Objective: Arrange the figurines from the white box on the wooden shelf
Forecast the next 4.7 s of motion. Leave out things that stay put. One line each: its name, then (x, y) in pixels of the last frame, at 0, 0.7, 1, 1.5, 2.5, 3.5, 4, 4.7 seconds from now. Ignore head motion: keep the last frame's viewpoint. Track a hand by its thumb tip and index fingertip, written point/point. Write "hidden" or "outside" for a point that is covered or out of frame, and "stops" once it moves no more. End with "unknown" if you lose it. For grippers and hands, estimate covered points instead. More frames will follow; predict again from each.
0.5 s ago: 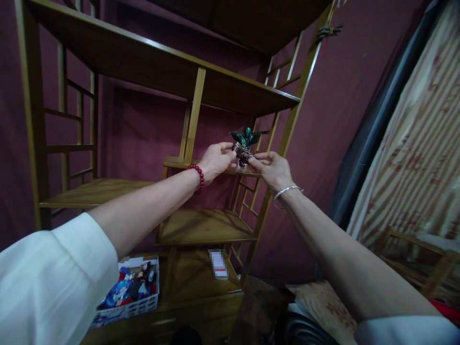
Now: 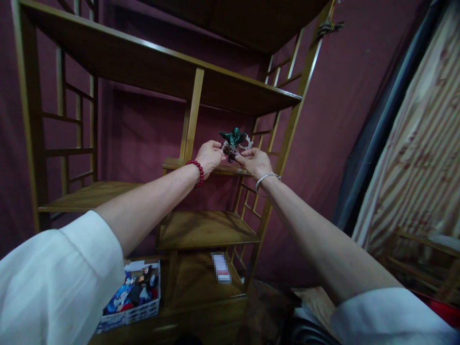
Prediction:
green-caped figurine: (233, 144) (222, 147) (220, 148) (218, 148) stops
left hand: (224, 152)/(225, 146) (211, 157)/(213, 152) (209, 160)/(211, 154) (208, 159)/(209, 154) (211, 162)/(206, 158) unknown

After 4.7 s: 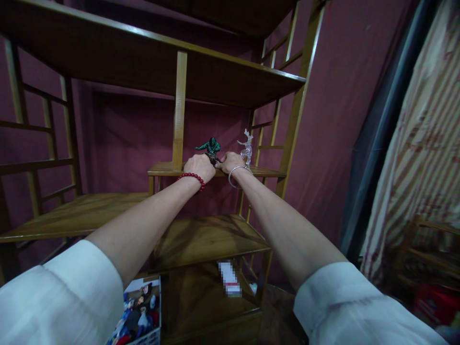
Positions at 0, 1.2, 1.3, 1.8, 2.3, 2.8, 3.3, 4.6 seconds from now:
left hand: (213, 166)/(206, 165) (210, 168)/(206, 171) (210, 170)/(206, 172) (207, 182)/(208, 182) (184, 232)/(188, 233) (155, 310)/(162, 313) outside (124, 332)/(124, 336)
right hand: (216, 167)/(223, 163) (225, 162)/(227, 163) (226, 162)/(227, 162) (219, 173)/(217, 174) (193, 230)/(189, 231) (164, 305)/(160, 309) unknown

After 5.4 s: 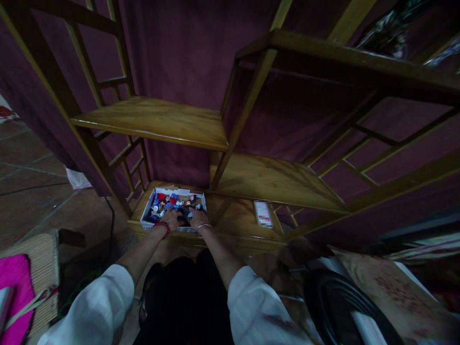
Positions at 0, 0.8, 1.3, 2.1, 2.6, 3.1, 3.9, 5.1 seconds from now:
small pale figurine with brown hair: hidden hidden hidden hidden hidden (193, 215) (193, 218) (186, 224)
left hand: (183, 222)/(183, 217) (177, 218)/(178, 221) (177, 215)/(174, 214) (181, 219)/(184, 215) unknown
right hand: (189, 220)/(188, 211) (190, 222)/(188, 212) (193, 214)/(189, 211) (189, 218)/(185, 217) (193, 217)/(188, 214) (193, 217)/(189, 214) (193, 222)/(190, 211) (187, 228)/(191, 227)

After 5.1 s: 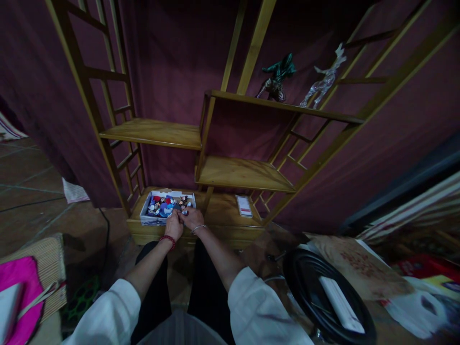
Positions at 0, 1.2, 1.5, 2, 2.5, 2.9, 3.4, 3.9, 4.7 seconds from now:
left hand: (180, 220)/(181, 213) (179, 217)/(180, 212) (178, 216)/(180, 213) (177, 215)/(180, 210) (178, 214)/(181, 211) (178, 214)/(180, 210) (176, 214)/(180, 210) (175, 212)/(178, 210) (175, 211)/(172, 206)

